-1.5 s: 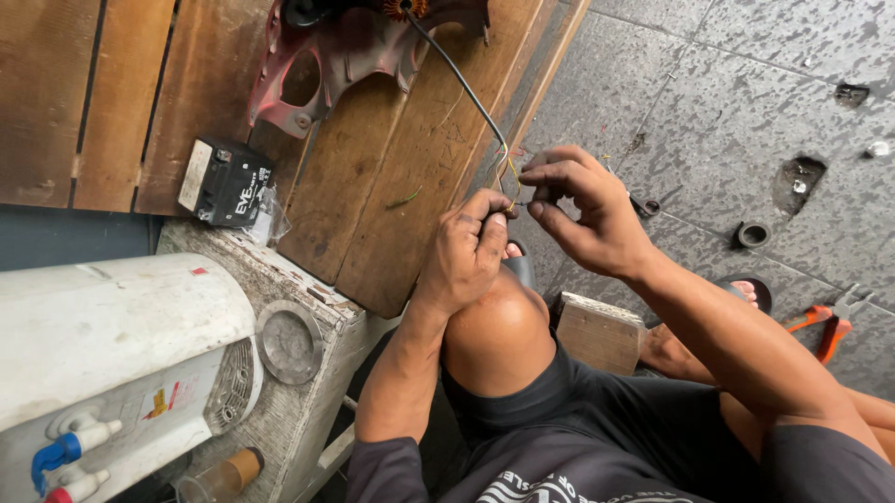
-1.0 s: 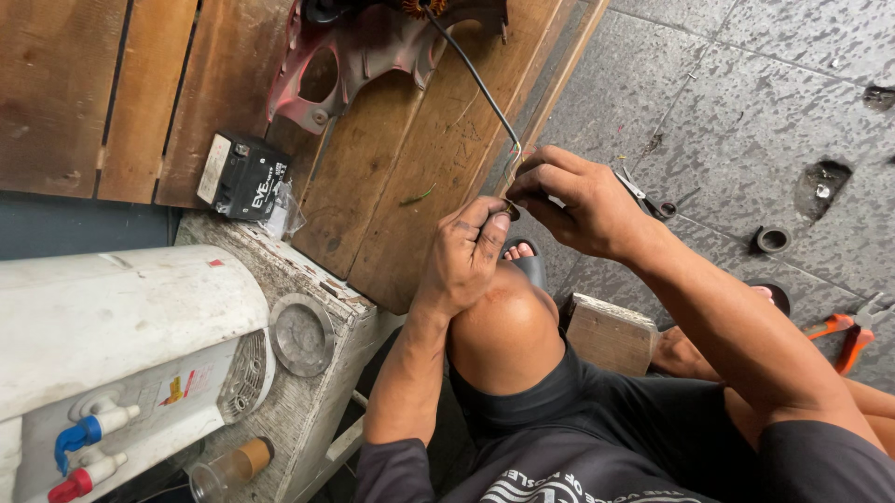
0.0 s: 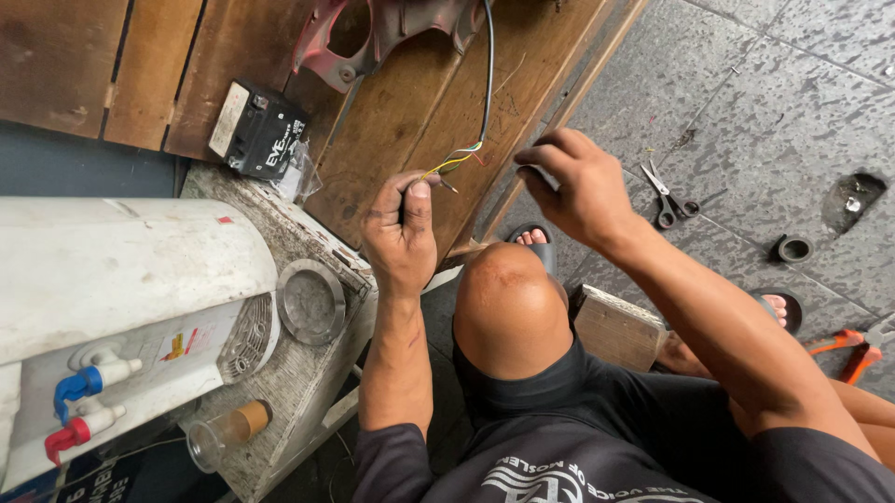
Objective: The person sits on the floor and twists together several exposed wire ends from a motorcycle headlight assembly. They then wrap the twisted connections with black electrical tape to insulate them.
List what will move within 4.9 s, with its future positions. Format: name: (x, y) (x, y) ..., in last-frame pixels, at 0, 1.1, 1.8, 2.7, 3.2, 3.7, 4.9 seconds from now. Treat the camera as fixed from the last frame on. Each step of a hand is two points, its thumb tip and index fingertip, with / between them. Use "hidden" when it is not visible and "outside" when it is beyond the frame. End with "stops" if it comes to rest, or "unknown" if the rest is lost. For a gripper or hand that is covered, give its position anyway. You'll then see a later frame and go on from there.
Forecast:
black cable with coloured wire ends: (475, 147) (487, 144) (491, 146) (503, 149) (503, 150) (505, 150) (527, 145)
left hand: (421, 185)/(432, 178) (448, 227)/(434, 198) (489, 223)/(491, 213) (508, 213)/(505, 203) (512, 213)/(509, 203) (513, 215)/(510, 204) (535, 204)/(541, 206)
right hand: (525, 173)/(524, 158) (525, 228)/(522, 207) (508, 171)/(504, 145) (524, 216)/(531, 204) (524, 218)/(528, 204) (525, 216)/(526, 202) (545, 200)/(548, 203)

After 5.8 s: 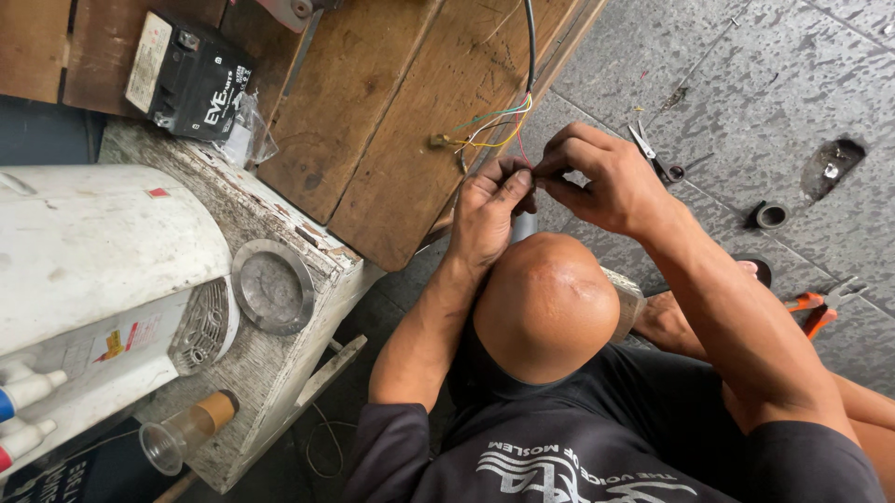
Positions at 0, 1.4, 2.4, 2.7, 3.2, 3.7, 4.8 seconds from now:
black cable with coloured wire ends: (527, 102) (547, 94) (560, 93) stops
left hand: (524, 174)/(531, 173) (537, 172)/(539, 156) (553, 163)/(559, 171) (557, 163)/(562, 173) (564, 163)/(571, 161) (581, 169)/(574, 167) (578, 165)/(574, 162)
right hand: (544, 187)/(543, 170) (546, 170)/(553, 159) (580, 184)/(573, 163) (581, 180)/(569, 169) (586, 172)/(580, 160) (590, 169)/(597, 183) (570, 183)/(578, 168)

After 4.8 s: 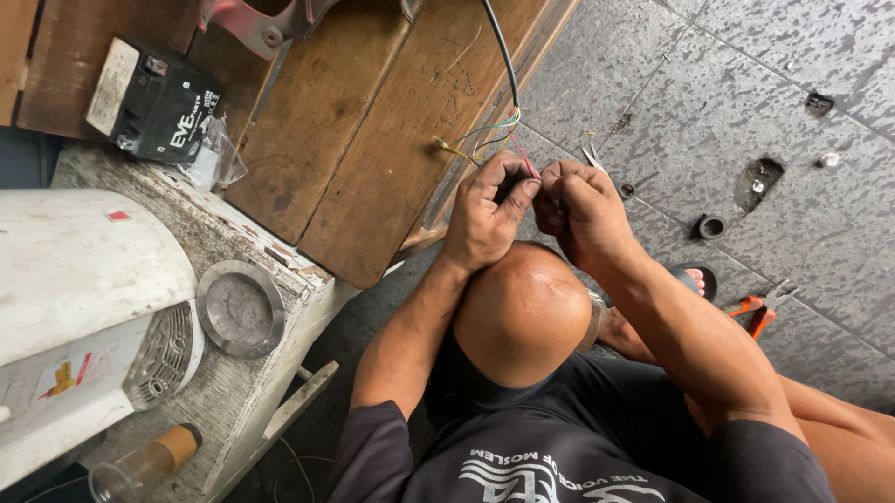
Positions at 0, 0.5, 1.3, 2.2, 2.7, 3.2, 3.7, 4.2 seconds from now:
black cable with coloured wire ends: (515, 116) (514, 118) (511, 116) (504, 122) (505, 121) (500, 123) (508, 119) (499, 127)
left hand: (535, 182)/(532, 179) (523, 184)/(523, 184) (515, 183)/(515, 183) (513, 192)/(514, 190) (508, 190)/(509, 188) (498, 189)/(500, 190) (498, 199)/(500, 188) (480, 198)/(477, 191)
right hand: (530, 199)/(536, 186) (545, 196)/(543, 186) (540, 201)/(545, 182) (530, 214)/(528, 193) (529, 206)/(530, 191) (525, 207)/(524, 192) (513, 206)/(514, 189) (616, 121)/(611, 120)

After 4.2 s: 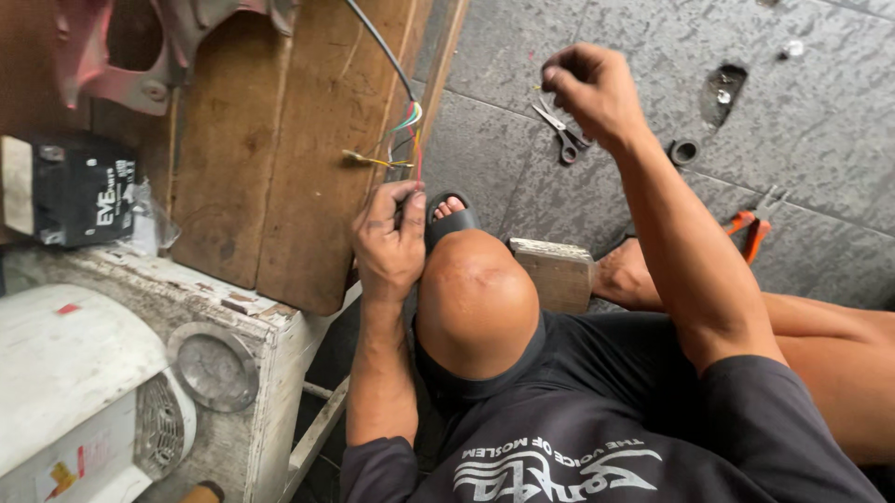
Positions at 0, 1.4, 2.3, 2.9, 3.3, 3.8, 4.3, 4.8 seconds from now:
black cable with coloured wire ends: (415, 113) (386, 112) (376, 97) (388, 111) (393, 108) (394, 107) (399, 101) (395, 109)
roll of black electrical tape: (682, 151) (531, 69) (450, 250) (415, 241) (411, 238) (408, 238) (407, 240) (395, 244)
left hand: (417, 192)/(414, 185) (379, 177)/(385, 182) (393, 176)/(399, 172) (428, 203)/(410, 203) (422, 202)/(414, 193) (430, 189)/(433, 182) (438, 189)/(427, 185) (445, 193)/(425, 179)
right hand: (545, 70)/(541, 70) (531, 43)/(530, 40) (480, 159)/(468, 165) (460, 191)/(451, 181) (461, 193)/(451, 179) (457, 200)/(454, 181) (466, 168)/(472, 169) (443, 179)/(450, 173)

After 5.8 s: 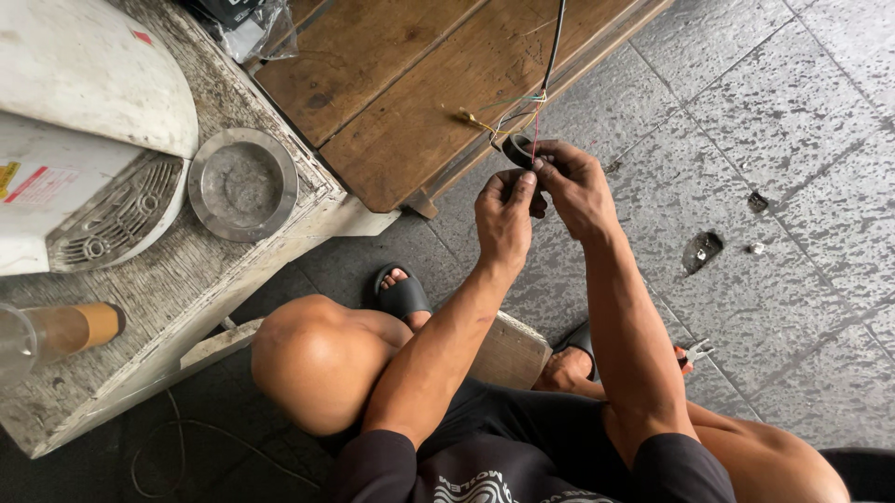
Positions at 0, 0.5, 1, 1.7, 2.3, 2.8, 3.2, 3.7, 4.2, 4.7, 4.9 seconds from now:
black cable with coloured wire ends: (541, 98) (545, 98) (536, 100) (550, 100) (543, 106) (537, 107) (548, 105) (547, 106) (553, 108) stops
roll of black electrical tape: (519, 149) (541, 171) (538, 161) (524, 153) (544, 168) (547, 161) (518, 156) (550, 170) (517, 161) stops
left hand: (529, 175)/(534, 179) (520, 175)/(519, 167) (526, 167)/(516, 169) (540, 169)/(540, 191) (522, 173)/(528, 169) (528, 167)/(520, 181) (535, 178)/(542, 185) (533, 170)/(531, 168) (524, 172)/(535, 183) (537, 179)/(541, 172) (535, 171)/(537, 174)
right hand: (533, 161)/(527, 149) (553, 172)/(540, 186) (536, 177)/(536, 163) (546, 163)/(551, 146) (551, 176)/(533, 156) (545, 171)/(530, 151) (541, 161)/(544, 147) (554, 161)/(547, 161) (541, 169)/(541, 161) (554, 165)/(554, 160) (548, 165)/(548, 161)

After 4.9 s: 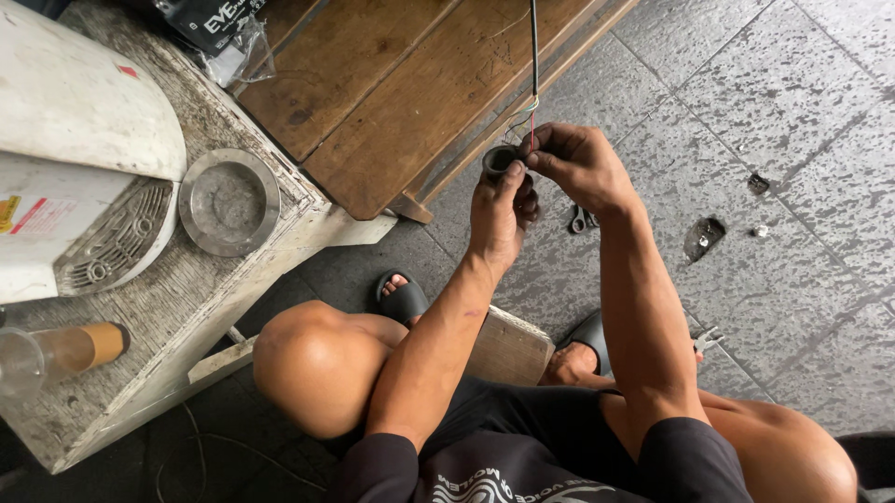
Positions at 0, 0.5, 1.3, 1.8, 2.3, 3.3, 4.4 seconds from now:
roll of black electrical tape: (501, 162) (525, 188) (495, 154) (516, 174) (546, 197) (550, 177) (527, 152)
left hand: (516, 168)/(519, 171) (532, 186)/(515, 170) (495, 151)/(508, 173) (504, 186)/(516, 169) (524, 172)/(538, 168) (524, 165)/(519, 167) (519, 172)/(520, 188)
right hand: (528, 161)/(528, 157) (525, 156)/(524, 154) (517, 168)/(523, 153) (526, 158)/(527, 152) (528, 158)/(530, 152) (531, 196)/(528, 158) (527, 173)/(527, 154)

